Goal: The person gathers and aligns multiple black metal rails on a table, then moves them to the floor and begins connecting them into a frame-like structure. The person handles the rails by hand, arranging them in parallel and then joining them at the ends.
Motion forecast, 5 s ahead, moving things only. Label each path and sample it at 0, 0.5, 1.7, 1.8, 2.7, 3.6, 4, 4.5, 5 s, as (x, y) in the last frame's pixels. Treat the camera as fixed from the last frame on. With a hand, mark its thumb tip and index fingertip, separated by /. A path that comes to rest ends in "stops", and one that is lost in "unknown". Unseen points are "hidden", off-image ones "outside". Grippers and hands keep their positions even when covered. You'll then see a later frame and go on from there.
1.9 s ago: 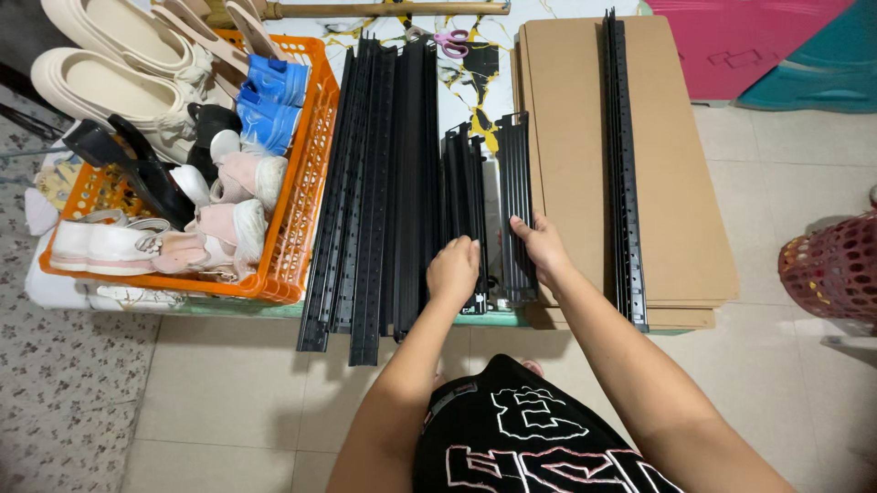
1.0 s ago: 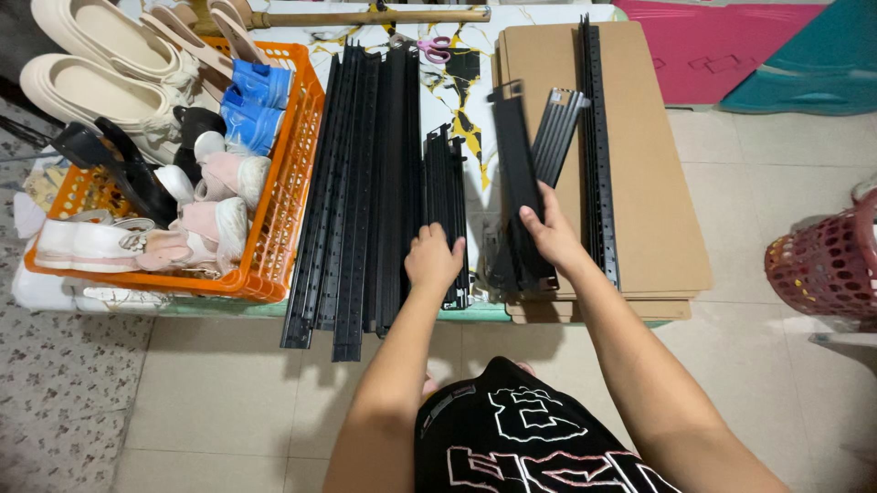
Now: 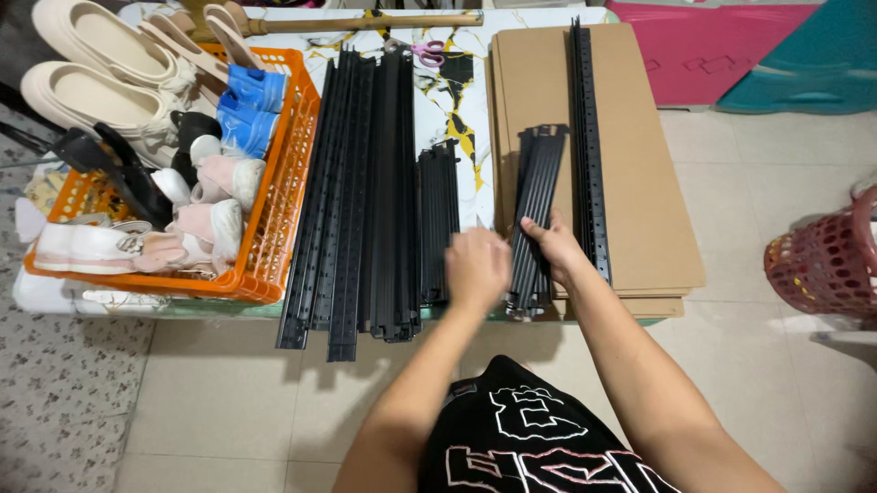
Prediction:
bundle of long black perforated posts: (586, 153) (586, 153) (586, 153) (595, 165) (591, 176) (581, 159) stops
bundle of long black ribbed rails: (393, 189) (393, 189) (393, 189) (393, 189) (393, 189) (393, 189) (385, 184) (389, 182) (423, 180)
short black ribbed rail: (536, 219) (514, 231) (613, 219) (639, 234) (613, 233) (615, 220) stops
left hand: (502, 248)/(494, 244) (457, 246)/(449, 248) (564, 250)/(553, 239) (588, 254)/(568, 236) (584, 251)/(567, 223) (403, 268)/(379, 250) (390, 264)/(356, 248) (396, 251)/(370, 240) (385, 258)/(372, 247)
right hand: (523, 218)/(530, 208) (506, 237)/(517, 224) (596, 225)/(621, 206) (627, 230)/(642, 216) (603, 236)/(641, 207) (457, 258)/(458, 236) (406, 262)/(418, 241) (406, 241)/(420, 228) (437, 230)/(450, 227)

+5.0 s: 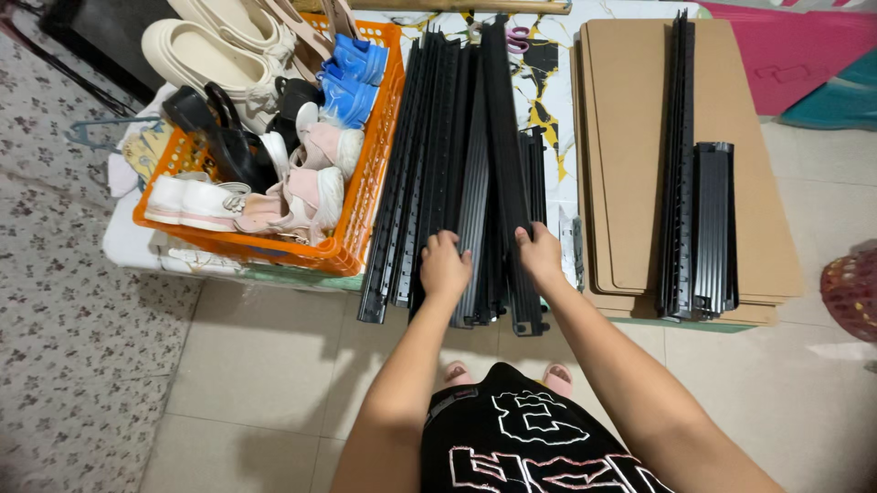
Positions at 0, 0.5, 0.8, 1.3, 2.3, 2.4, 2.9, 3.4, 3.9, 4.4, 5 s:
bundle of long black perforated posts: (678, 164) (678, 164) (678, 164) (678, 164) (678, 164) (678, 164) (678, 164) (678, 183) (658, 190) (675, 205) outside
bundle of long black ribbed rails: (507, 175) (515, 182) (545, 169) (548, 170) (567, 171) (569, 166) (665, 174) (735, 194) (711, 203) (719, 218) outside
left hand: (465, 252)/(453, 240) (473, 240)/(463, 233) (495, 239)/(484, 237) (540, 245)/(526, 241) (534, 255)/(525, 258) (558, 258)/(548, 260) (656, 264)/(643, 246) (691, 251)/(657, 224) (663, 244)/(640, 219) (669, 272)/(651, 234) (830, 401)/(828, 349)
right hand: (518, 228)/(528, 225) (521, 224)/(520, 230) (550, 213)/(548, 229) (554, 223)/(551, 220) (553, 228)/(577, 218) (569, 222)/(583, 216) (642, 238)/(666, 212) (735, 246)/(740, 235) (707, 257)/(717, 233) (714, 274)/(728, 246) outside

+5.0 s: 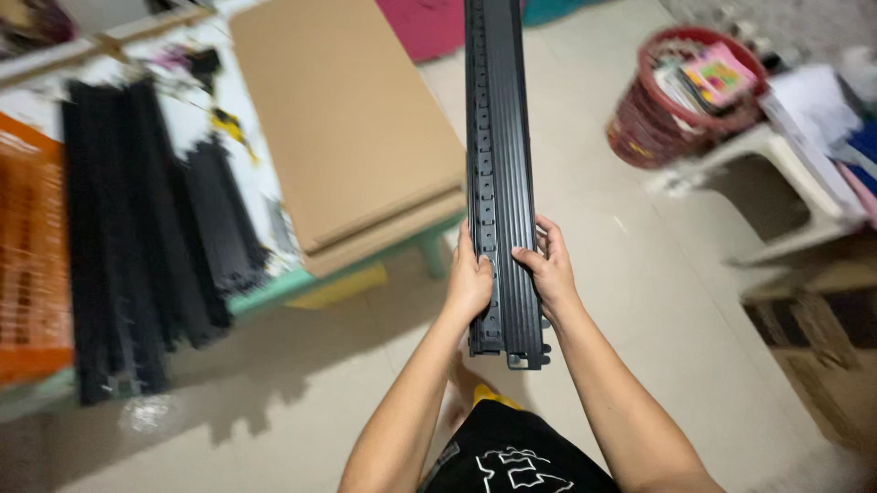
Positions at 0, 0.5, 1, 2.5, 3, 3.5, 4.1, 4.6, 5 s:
bundle of long black perforated posts: (481, 164) (583, 237) (611, 242) (552, 192) stops
bundle of long black ribbed rails: (513, 171) (666, 238) (704, 175) (604, 165) (606, 158) (609, 159) (620, 157) (638, 157) (640, 168)
short black ribbed rail: hidden hidden hidden (601, 223) (589, 231) (594, 237) (615, 216) (631, 209) (609, 214)
left hand: (483, 257)/(461, 217) (572, 296)/(562, 260) (606, 286)/(593, 260) (550, 244)/(536, 230) (582, 222)/(569, 232) (582, 226)/(569, 234) (602, 239)/(572, 228) (610, 249)/(588, 234) (590, 273)/(581, 251)
right hand: (518, 251)/(533, 217) (607, 294)/(616, 267) (633, 281)/(634, 263) (594, 231)/(600, 213) (589, 220)/(583, 227) (591, 225)/(589, 231) (615, 217)/(624, 208) (632, 211)/(639, 201) (614, 212)/(615, 201)

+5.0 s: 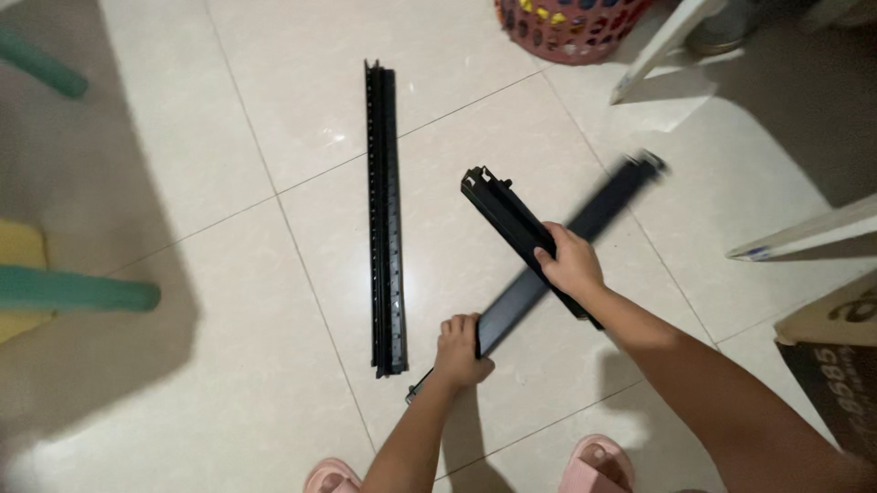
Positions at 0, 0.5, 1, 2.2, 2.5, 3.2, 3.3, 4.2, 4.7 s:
bundle of long black perforated posts: (385, 219) (385, 219) (369, 213) (346, 217) (346, 217) (340, 223) (335, 220) (320, 222) (320, 222)
bundle of long black ribbed rails: (534, 281) (585, 390) stops
short black ribbed rail: (532, 248) (513, 273) (502, 367) (489, 293) (479, 298) (476, 300) (473, 298) (499, 269) (488, 278)
long black perforated post: hidden hidden hidden hidden hidden hidden hidden (323, 163) (371, 143)
short black ribbed rail: hidden hidden hidden (430, 342) (414, 363) stops
left hand: (484, 363)/(475, 314) (432, 312)/(423, 301) (377, 297)/(363, 284) (457, 345)/(440, 312) (391, 293)/(378, 284) (364, 282)/(355, 283) (369, 285)/(353, 284) (390, 243)/(370, 216) (398, 246)/(388, 215)
right hand: (538, 249)/(546, 223) (513, 269)/(508, 257) (495, 341)/(507, 339) (479, 314)/(481, 295) (456, 298)/(461, 285) (437, 304)/(431, 301) (440, 298)/(432, 287) (486, 255)/(517, 225) (486, 289)/(471, 266)

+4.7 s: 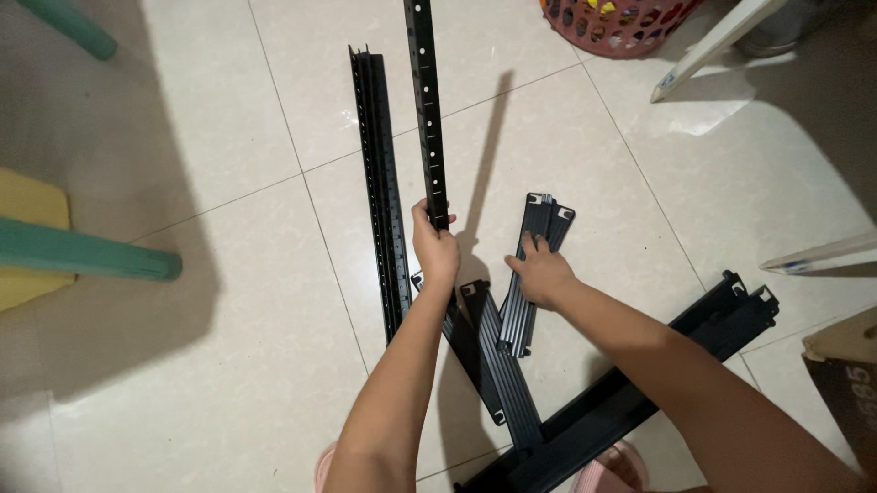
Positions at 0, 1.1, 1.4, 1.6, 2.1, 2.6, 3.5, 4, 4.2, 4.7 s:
short black ribbed rail: (528, 271) (539, 234) (539, 242) (539, 244) (543, 242) (540, 243) (515, 222) (503, 243) (504, 246) (511, 241)
long black perforated post: (429, 123) (422, 178) (413, 187) stops
short black ribbed rail: (540, 281) (580, 346) stops
left hand: (441, 233)/(433, 200) (446, 247)/(432, 212) (498, 273)/(488, 245) (498, 272)/(490, 247) (497, 273)/(490, 245) (496, 268)/(490, 242) (557, 266)/(560, 227) (541, 261)/(547, 233) (539, 260)/(549, 235) (540, 263)/(534, 226)
right hand: (525, 283)/(510, 258) (526, 242)/(519, 220) (508, 255)/(509, 225) (507, 258)/(509, 222) (508, 253)/(510, 227) (510, 254)/(515, 220) (573, 266)/(574, 237) (586, 259)/(585, 250) (585, 258)/(582, 250) (593, 260)/(584, 234)

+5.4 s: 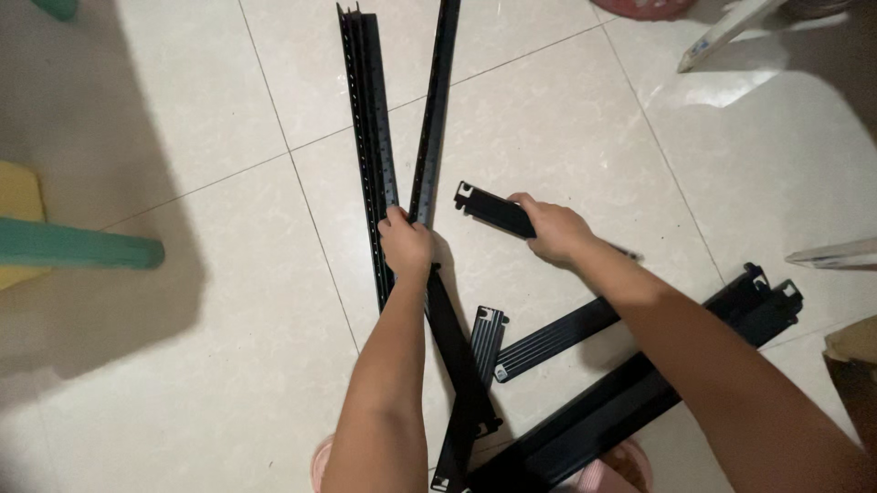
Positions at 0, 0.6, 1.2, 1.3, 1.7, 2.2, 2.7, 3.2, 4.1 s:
short black ribbed rail: (545, 229) (569, 230) (605, 225) (611, 225) (602, 223) (604, 219) (598, 223) stops
long black perforated post: (430, 144) (411, 109) (492, 76) (503, 80) (502, 82) (509, 78) (511, 73) stops
left hand: (415, 226)/(404, 218) (434, 167)/(404, 160) (487, 100)/(485, 80) (493, 106)/(495, 86) (498, 107)/(498, 87) (505, 96)/(505, 70) stops
right hand: (534, 245)/(514, 202) (533, 233)/(515, 217) (540, 212)/(536, 196) (541, 210)/(541, 196) (534, 209)/(530, 197) (529, 206)/(525, 194) (532, 208)/(525, 194) (527, 205)/(514, 187) (526, 209)/(509, 184)

